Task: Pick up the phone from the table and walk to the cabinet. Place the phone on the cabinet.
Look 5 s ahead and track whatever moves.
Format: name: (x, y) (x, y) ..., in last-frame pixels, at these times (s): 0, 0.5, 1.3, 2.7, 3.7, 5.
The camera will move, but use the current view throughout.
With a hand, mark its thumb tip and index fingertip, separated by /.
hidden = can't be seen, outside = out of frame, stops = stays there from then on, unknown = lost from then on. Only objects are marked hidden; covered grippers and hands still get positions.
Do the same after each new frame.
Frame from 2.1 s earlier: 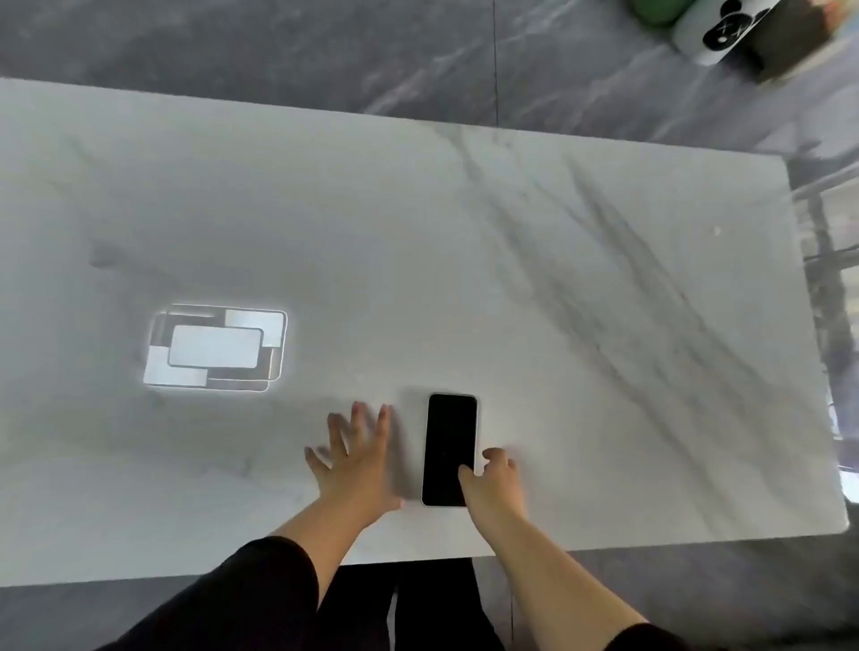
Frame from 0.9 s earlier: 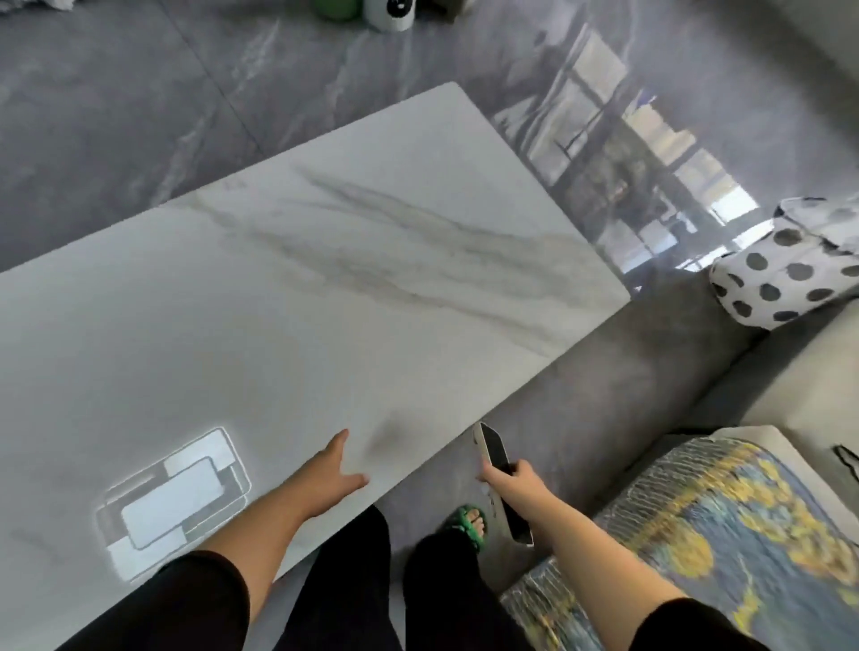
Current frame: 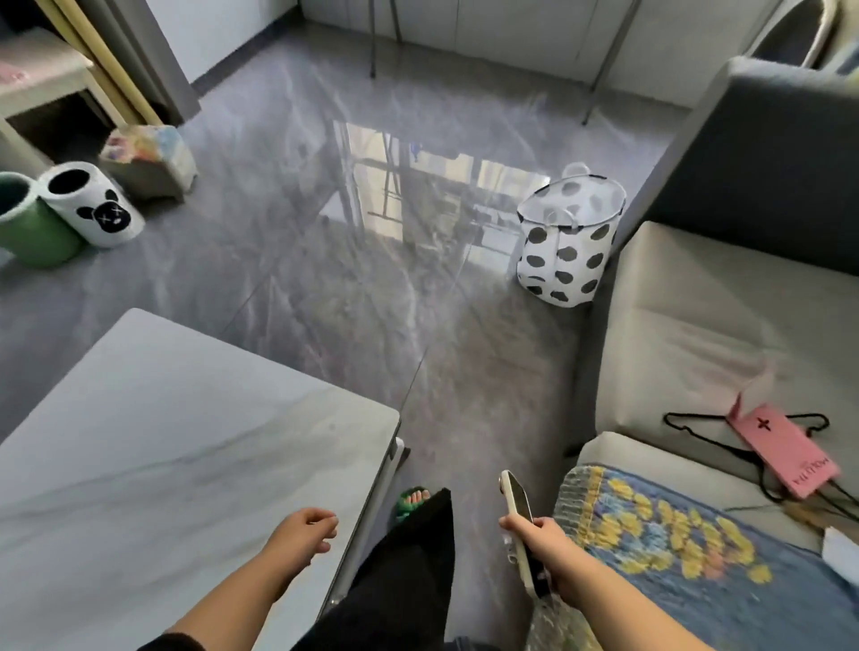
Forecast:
black smartphone: (523, 534) (576, 342) (353, 180) outside outside outside
left hand: (333, 519)/(336, 522) (417, 311)/(421, 316) (282, 262)/(288, 271) outside outside outside
right hand: (499, 529)/(516, 546) (551, 334)/(569, 358) (338, 194)/(357, 200) outside outside outside

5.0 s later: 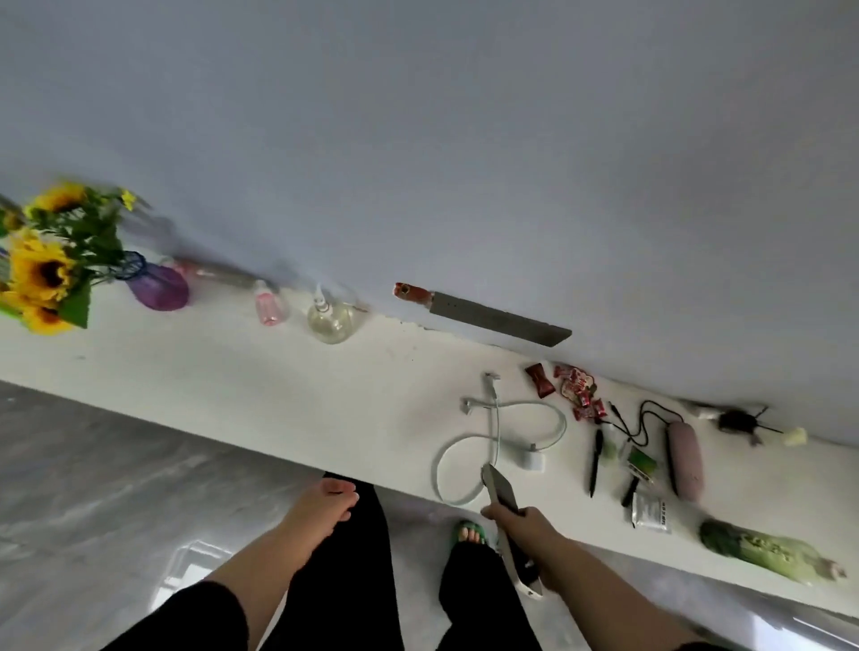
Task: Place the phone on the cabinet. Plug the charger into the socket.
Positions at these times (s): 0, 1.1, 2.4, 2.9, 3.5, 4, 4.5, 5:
black smartphone: (511, 528) (421, 394) (422, 401) stops
white charger plug: (533, 460) (533, 460) (531, 454) (489, 438) (479, 403) (492, 337) stops
left hand: (356, 498)/(357, 493) (401, 429)/(375, 366) (403, 427)/(376, 369) (401, 397)/(379, 371) (403, 389)/(370, 359) stops
right hand: (481, 510)/(495, 529) (402, 399)/(439, 397) (521, 455)/(535, 459) (475, 442)/(485, 446) (476, 405)/(477, 396) (481, 335)/(498, 337) (482, 334)/(499, 335) (500, 340)/(484, 337)

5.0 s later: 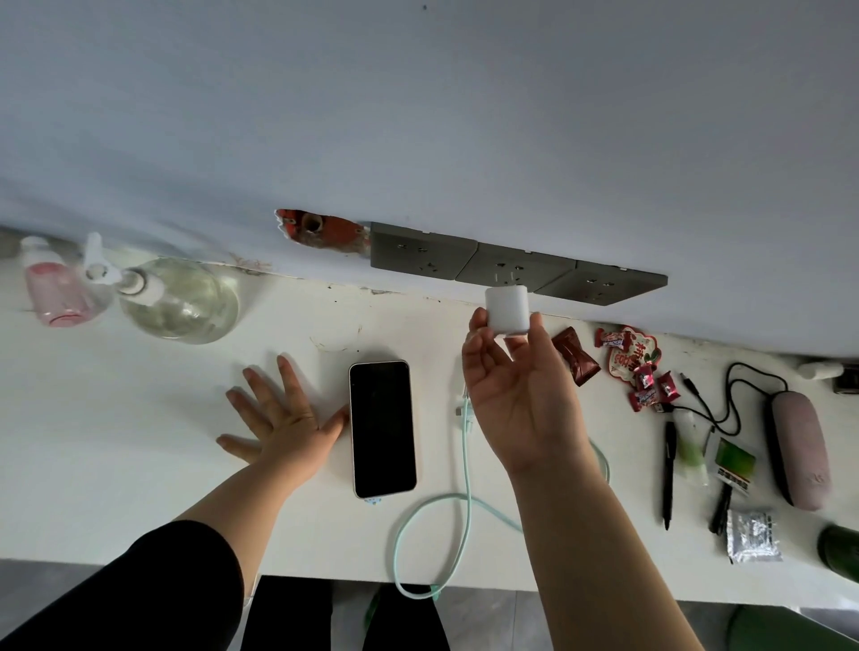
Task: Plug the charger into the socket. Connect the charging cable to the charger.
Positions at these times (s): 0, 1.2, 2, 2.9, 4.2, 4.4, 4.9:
white charger plug: (507, 309) (504, 295) (505, 296) (504, 291) stops
pale green charging cable: (468, 497) (468, 497) (468, 497) (468, 497) (462, 498) (461, 498) (452, 489)
right hand: (524, 311)/(489, 308) (504, 310)/(490, 313) (511, 313)/(496, 308) (507, 295)/(489, 302) (456, 367)/(474, 375) (474, 363)/(470, 391) (481, 358)/(475, 368)

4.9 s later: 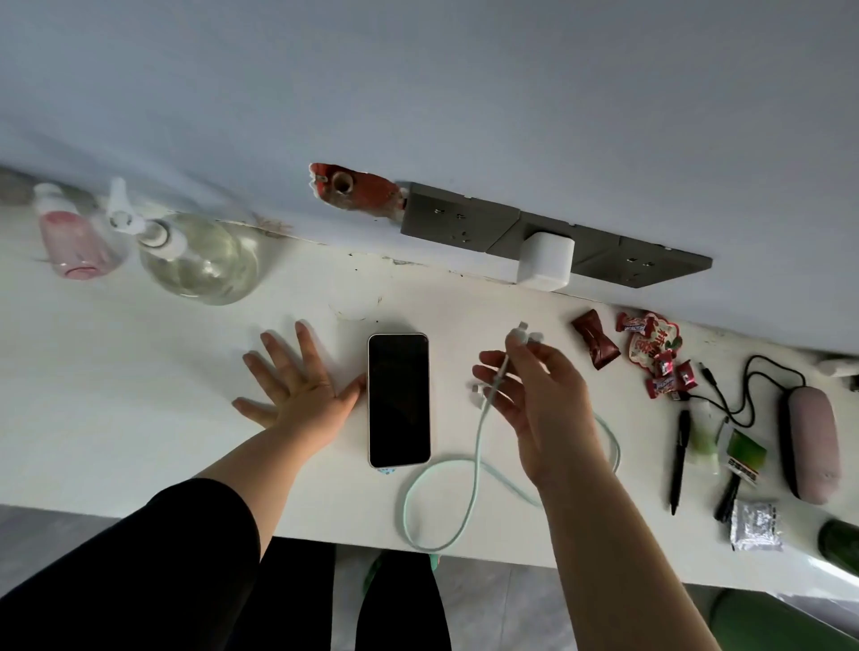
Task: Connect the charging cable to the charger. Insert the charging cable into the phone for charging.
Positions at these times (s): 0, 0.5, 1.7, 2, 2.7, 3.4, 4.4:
black smartphone: (399, 400) (399, 400) (399, 400) (399, 400) (402, 384) (385, 414) hidden
pale green charging cable: (478, 462) (509, 452) (505, 451) (502, 440) (492, 435) (500, 460) (488, 525)
left hand: (366, 372)/(295, 325) (367, 373)/(298, 326) (365, 373)/(297, 325) (364, 371)/(296, 325) (446, 387)/(361, 371) (410, 343)/(348, 366) unknown
right hand: (509, 333)/(502, 343) (536, 303)/(529, 314) (563, 290)/(516, 299) (491, 408)/(489, 383) (531, 444)/(536, 443) (556, 619)/(548, 631) unknown

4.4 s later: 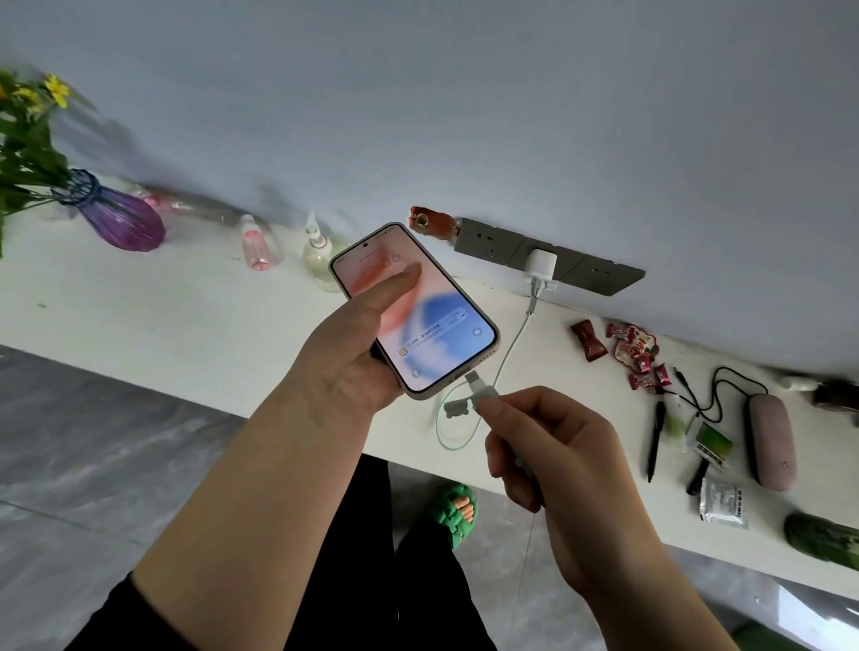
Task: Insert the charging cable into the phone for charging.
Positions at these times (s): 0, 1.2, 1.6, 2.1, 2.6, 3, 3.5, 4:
black smartphone: (415, 311) (461, 289) (461, 293) (454, 304) (437, 326) (395, 361) (382, 348) (388, 342)
pale green charging cable: (491, 387) (463, 440) (463, 440) (463, 441) (492, 395) stops
left hand: (424, 267)/(415, 264) (400, 245)/(486, 254) (396, 252)/(487, 258) (394, 265)/(481, 269) (379, 279)/(462, 287) (354, 326)/(399, 344) (354, 332)/(375, 339) (359, 333)/(376, 337)
right hand: (477, 400)/(474, 432) (506, 395)/(494, 422) (509, 391)/(497, 418) (499, 397)/(485, 420) (533, 316)/(467, 346) (429, 357)/(404, 364) (404, 352)/(392, 353) (415, 348)/(413, 359)

